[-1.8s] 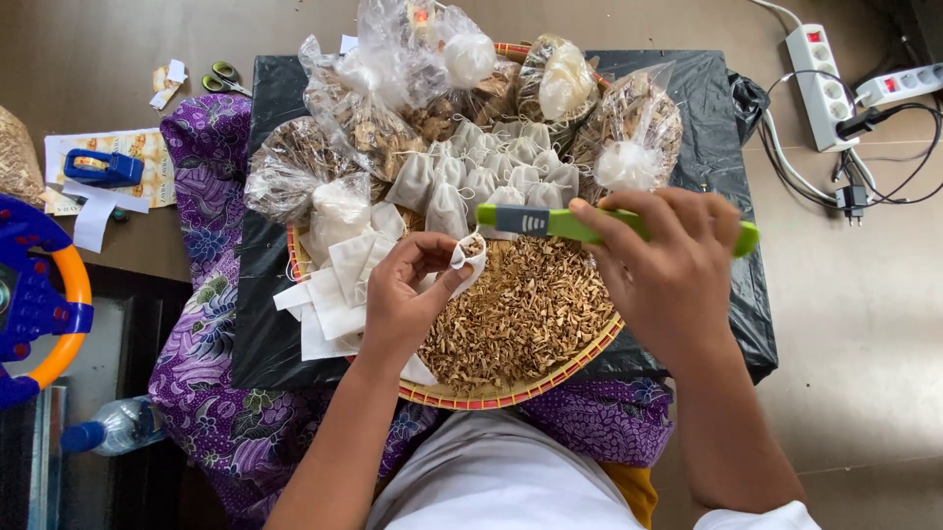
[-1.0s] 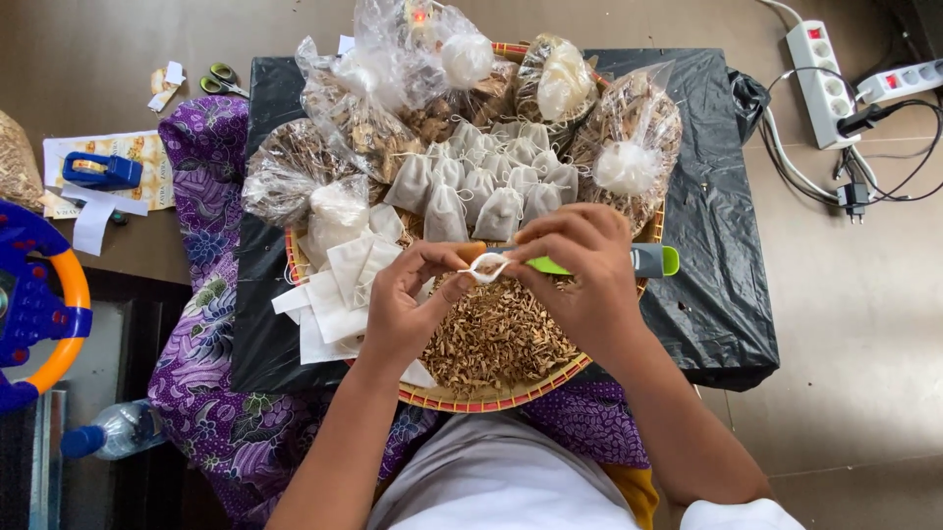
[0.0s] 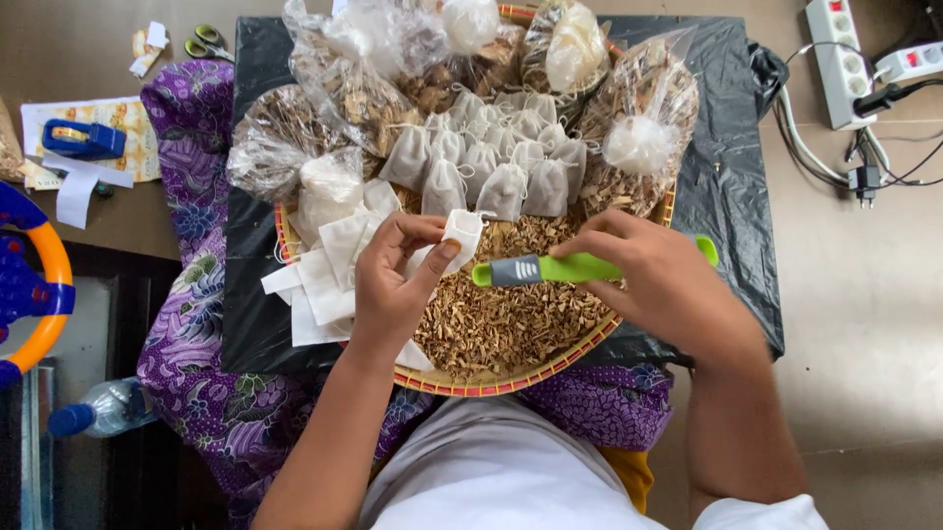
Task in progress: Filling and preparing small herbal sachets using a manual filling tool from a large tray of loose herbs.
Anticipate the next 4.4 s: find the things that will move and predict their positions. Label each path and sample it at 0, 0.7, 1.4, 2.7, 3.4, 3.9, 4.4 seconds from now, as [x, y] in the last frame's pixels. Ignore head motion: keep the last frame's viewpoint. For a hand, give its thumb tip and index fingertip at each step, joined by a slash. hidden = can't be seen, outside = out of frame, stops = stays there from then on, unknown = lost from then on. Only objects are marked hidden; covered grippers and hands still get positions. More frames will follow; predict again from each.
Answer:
green and gray measuring spoon: [595, 265] [635, 298] [654, 231] [649, 217] [653, 221] [657, 198] [585, 234]
left hand: [457, 245]/[446, 240] [459, 252]/[445, 241] [461, 253]/[447, 244] [474, 266]/[463, 258] [470, 264]/[458, 253] [456, 254]/[442, 243] [457, 244]/[443, 241]
right hand: [583, 281]/[564, 257] [626, 323]/[587, 298] [638, 237]/[593, 223] [615, 230]/[591, 210] [610, 202]/[576, 214] [625, 192]/[596, 185] [568, 244]/[539, 243]

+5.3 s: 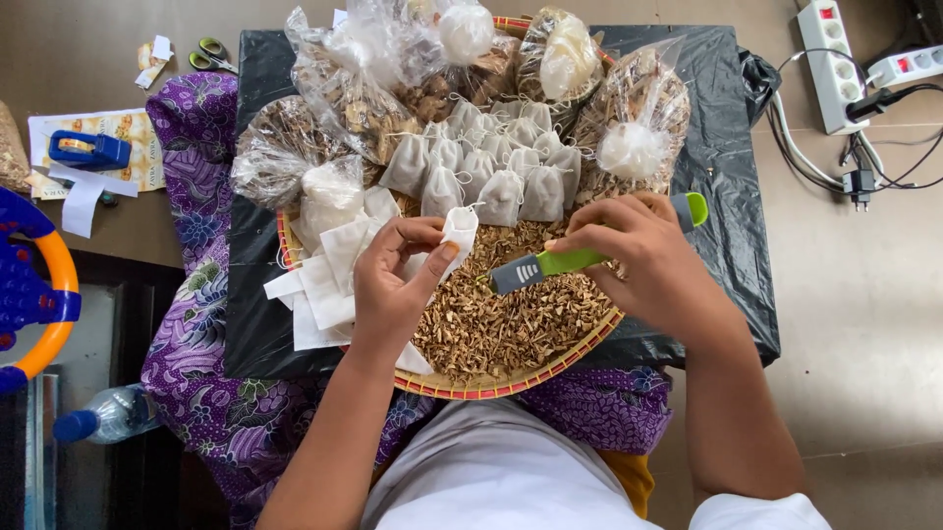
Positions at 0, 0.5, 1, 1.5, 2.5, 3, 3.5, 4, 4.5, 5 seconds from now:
green and gray measuring spoon: [597, 247] [653, 225] [594, 257] [629, 224] [648, 223] [646, 201] [562, 239] [568, 254] [602, 243] [618, 206]
left hand: [456, 247]/[443, 242] [452, 251]/[440, 240] [455, 252]/[442, 243] [464, 258]/[452, 253] [469, 261]/[457, 252] [452, 254]/[438, 242] [454, 249]/[438, 244] [456, 251]/[440, 245] [455, 254]/[442, 245] [470, 266]/[457, 256]
right hand: [579, 268]/[556, 254] [632, 236]/[591, 228] [582, 290]/[550, 272] [608, 255]/[581, 216] [592, 195]/[564, 212] [621, 188]/[587, 193] [543, 250]/[516, 249] [557, 274]/[532, 270] [584, 271]/[554, 247] [602, 235]/[584, 201]

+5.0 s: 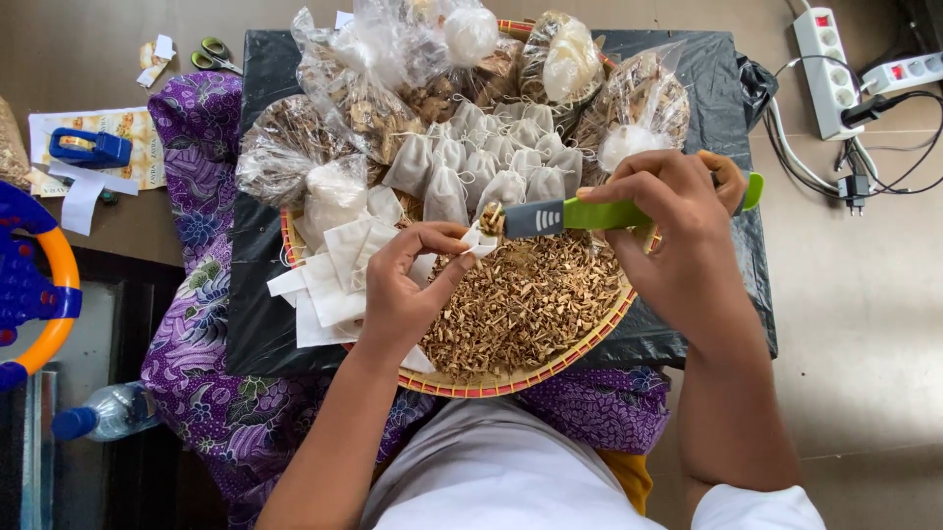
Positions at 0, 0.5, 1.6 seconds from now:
green and gray measuring spoon: [622, 208] [624, 206] [665, 222]
right hand: [605, 236]/[588, 202] [603, 224]/[585, 201] [604, 189]/[593, 217]

